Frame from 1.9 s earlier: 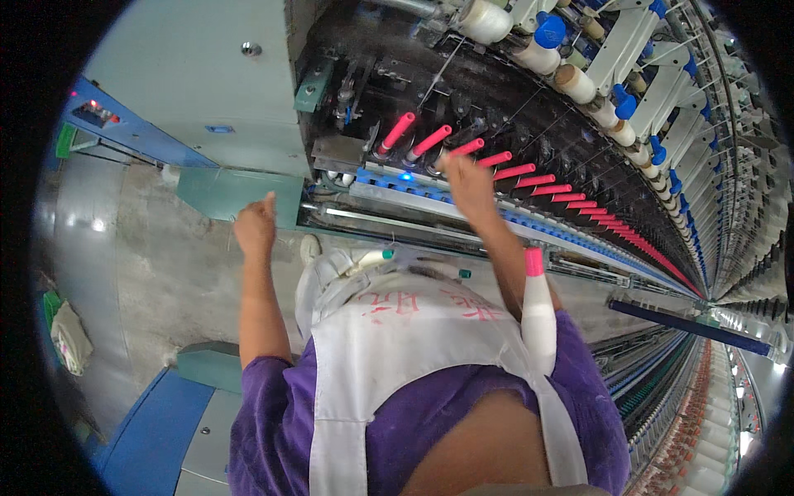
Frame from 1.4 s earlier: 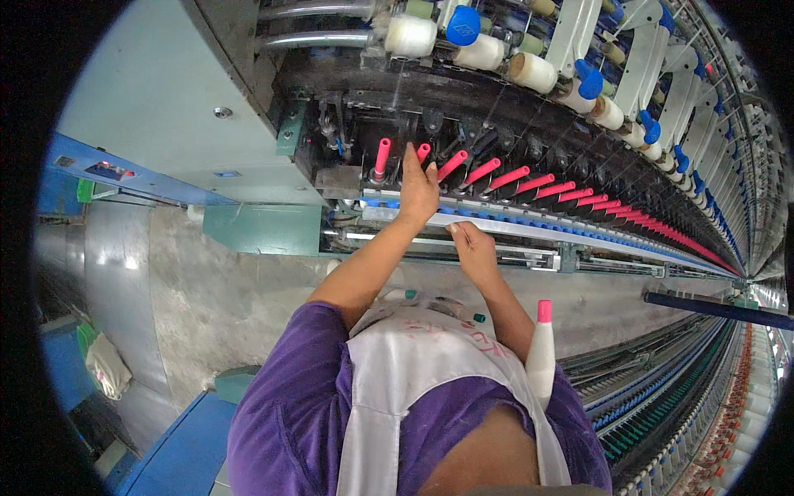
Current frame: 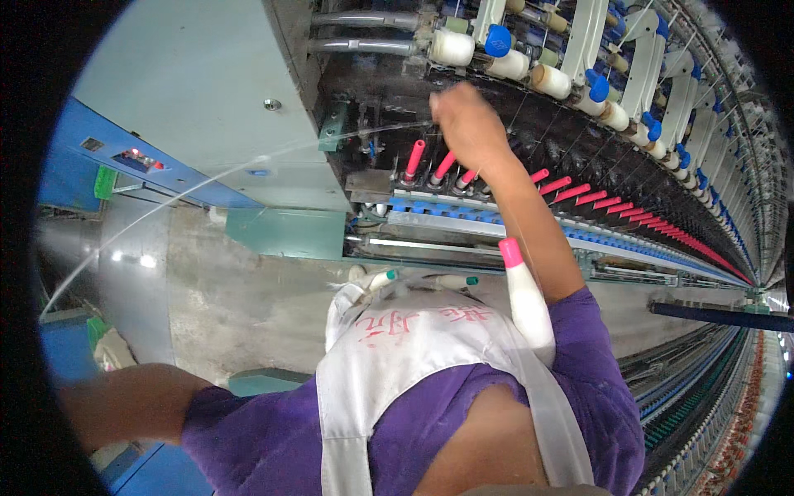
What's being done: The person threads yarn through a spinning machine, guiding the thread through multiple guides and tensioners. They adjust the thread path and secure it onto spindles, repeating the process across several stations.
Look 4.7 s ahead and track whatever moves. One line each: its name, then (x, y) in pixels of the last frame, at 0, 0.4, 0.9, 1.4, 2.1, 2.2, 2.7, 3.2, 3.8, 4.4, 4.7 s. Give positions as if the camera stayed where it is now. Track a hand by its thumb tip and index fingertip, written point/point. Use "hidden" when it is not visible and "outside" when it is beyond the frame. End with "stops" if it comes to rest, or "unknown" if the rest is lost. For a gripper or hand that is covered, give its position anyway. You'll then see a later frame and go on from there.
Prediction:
full white yarn bobbin with pink core: (527, 304) (519, 311) (517, 301) (536, 326) (449, 335) (472, 334) (545, 321) (543, 324) (538, 323) (522, 318) (520, 314)
nearly empty pink bobbin tube: (444, 166) (444, 166) (444, 166) (444, 166) (444, 166) (447, 163) (424, 141) (417, 187) (408, 216) (359, 224) (384, 256)
white roving fiber strand: (186, 192) (336, 137) (342, 137) (408, 220) hidden hidden hidden hidden hidden hidden hidden
thin white yarn thread: (521, 229) (484, 121) (478, 126) hidden hidden hidden (486, 244) (462, 280) (475, 227) (446, 264) (464, 201)
left hand: (76, 206)/(73, 184) (273, 225)/(275, 216) (289, 209)/(290, 205) (382, 225)/(393, 224) (423, 198)/(422, 184) (444, 179)/(437, 161) (403, 95)/(432, 97) (400, 128)/(438, 131) (419, 178)/(430, 185) (355, 211)/(375, 211) (386, 246)/(393, 254)
right hand: (437, 118)/(443, 119) outside (447, 14)/(454, 13) (429, 221)/(425, 222) (422, 212)/(421, 212) (427, 218)/(421, 215) (469, 210)/(457, 226) (424, 252)/(437, 265) (462, 181)/(457, 186) (408, 240)/(415, 240) (455, 185)/(457, 184)

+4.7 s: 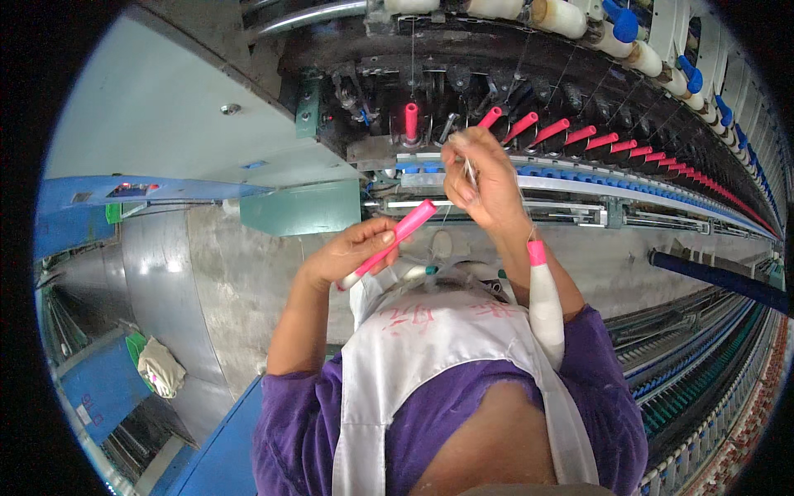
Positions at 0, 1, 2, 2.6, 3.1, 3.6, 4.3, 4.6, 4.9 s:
full white yarn bobbin with pink core: (545, 306) (535, 306) (551, 307) (567, 306) (539, 280) (494, 291) hidden hidden hidden
nearly empty pink bobbin tube: (388, 244) (297, 178) (448, 123) (448, 123) (448, 123) (448, 123) hidden hidden hidden
thin white yarn thread: (470, 174) hidden (531, 91) (581, 182) (511, 95) (552, 237) hidden hidden hidden
left hand: (387, 235)/(398, 241) (297, 184)/(295, 173) (437, 190)/(436, 171) (532, 296)/(556, 296) (532, 279)/(559, 273) (496, 299)/(509, 287) (525, 303)/(525, 297) (556, 317)/(555, 312) (594, 325)/(594, 323)
right hand: (457, 156)/(459, 154) (484, 159)/(483, 146) (482, 31)/(468, 36) (519, 64)/(530, 72) outside (542, 251)/(540, 242) (507, 329)/(505, 334) (525, 359)/(517, 358) (551, 363)/(551, 360)

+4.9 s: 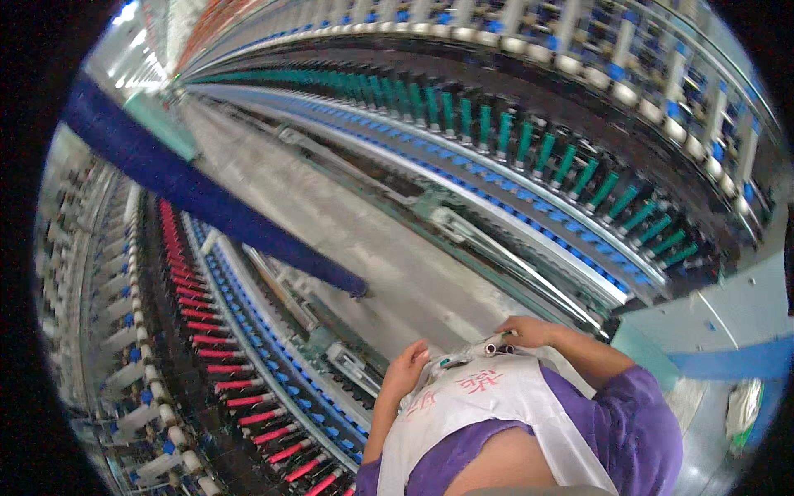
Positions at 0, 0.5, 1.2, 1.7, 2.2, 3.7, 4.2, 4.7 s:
full white yarn bobbin with green core: hidden hidden (272, 100) (241, 94) (232, 82) (260, 124) (245, 105) (245, 120)
left hand: (425, 357)/(421, 345) (420, 274)/(425, 270) (267, 101)/(279, 97) (233, 103)/(243, 100) (227, 93)/(226, 91) (245, 88)/(247, 88) (276, 86)/(278, 86) (291, 93)/(290, 96)
right hand: (494, 347)/(489, 337) (418, 268)/(424, 262) (281, 83)/(282, 86) (239, 86)/(241, 90) (231, 81)/(233, 83) (291, 92)/(291, 92) (273, 85)/(276, 84) (290, 92)/(289, 92)

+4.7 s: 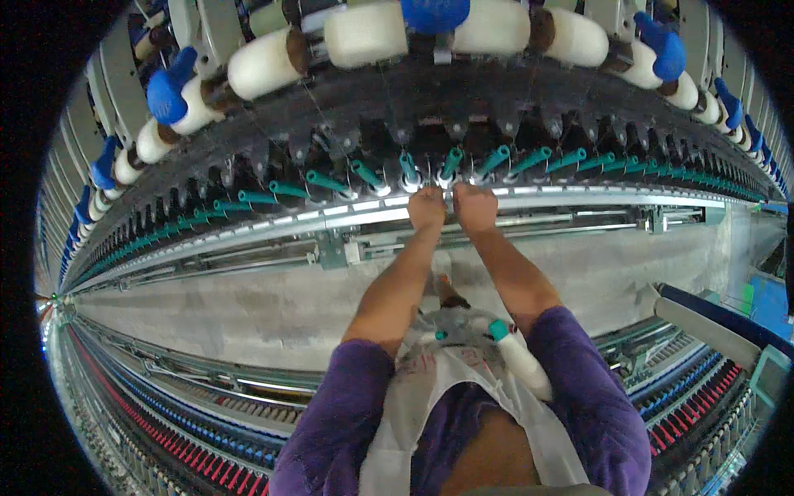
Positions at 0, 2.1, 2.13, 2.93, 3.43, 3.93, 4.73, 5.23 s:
full white yarn bobbin with green core: (521, 360) (565, 387) (562, 394) (466, 413) (259, 454) (293, 342) (248, 380) (226, 366)
left hand: (435, 192)/(438, 200) (471, 124)/(459, 126) (483, 131)/(470, 125) (459, 388)/(458, 372) (238, 427)/(248, 426) (160, 347)/(161, 345) (227, 232)/(230, 233) (186, 217)/(193, 217)
right hand: (459, 195)/(461, 197) (524, 173)/(511, 165) (517, 180)/(502, 171) outside (203, 279)/(202, 268) (218, 226)/(230, 203) (218, 235)/(217, 231) (199, 250)/(198, 241)

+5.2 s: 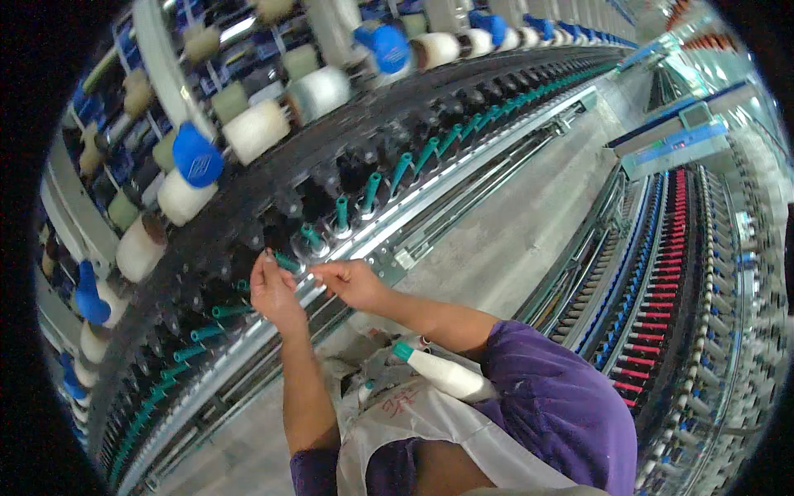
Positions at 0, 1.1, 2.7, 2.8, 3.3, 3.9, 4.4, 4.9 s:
full white yarn bobbin with green core: (444, 372) (473, 368) (319, 486) (313, 493) (255, 489) outside outside outside
left hand: (274, 257)/(281, 256) (355, 311)/(382, 316) (218, 491)/(218, 486) outside (180, 482)/(180, 483) (171, 482)/(169, 480) (167, 470)/(166, 467) (156, 454)/(155, 452)
right hand: (322, 279)/(311, 273) (327, 223)/(321, 219) (220, 484)/(219, 478) (219, 495)/(219, 489) (178, 467)/(173, 459) (141, 424)/(139, 411) (163, 444)/(160, 436) (159, 428)/(151, 417)

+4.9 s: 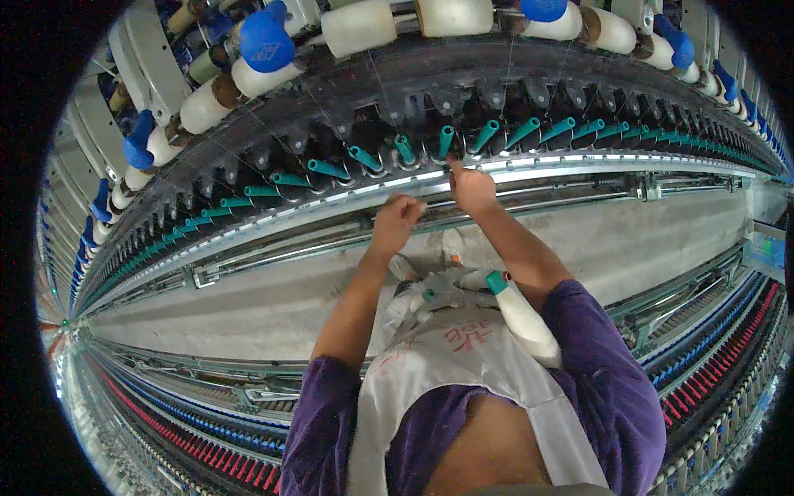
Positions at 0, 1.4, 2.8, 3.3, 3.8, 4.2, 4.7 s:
full white yarn bobbin with green core: (524, 320) (583, 323) (583, 365) (569, 381) (417, 424) (238, 417) (141, 373)
left hand: (423, 207)/(419, 204) (446, 169)/(436, 154) (510, 189)/(497, 184) (563, 339)/(556, 338) (393, 404)/(398, 394) (213, 394)/(223, 393) (135, 367)/(140, 367)
right hand: (449, 178)/(447, 159) (520, 188)/(511, 177) (507, 165)/(495, 156) outside outside (163, 270)/(160, 260) (172, 352)/(172, 351)

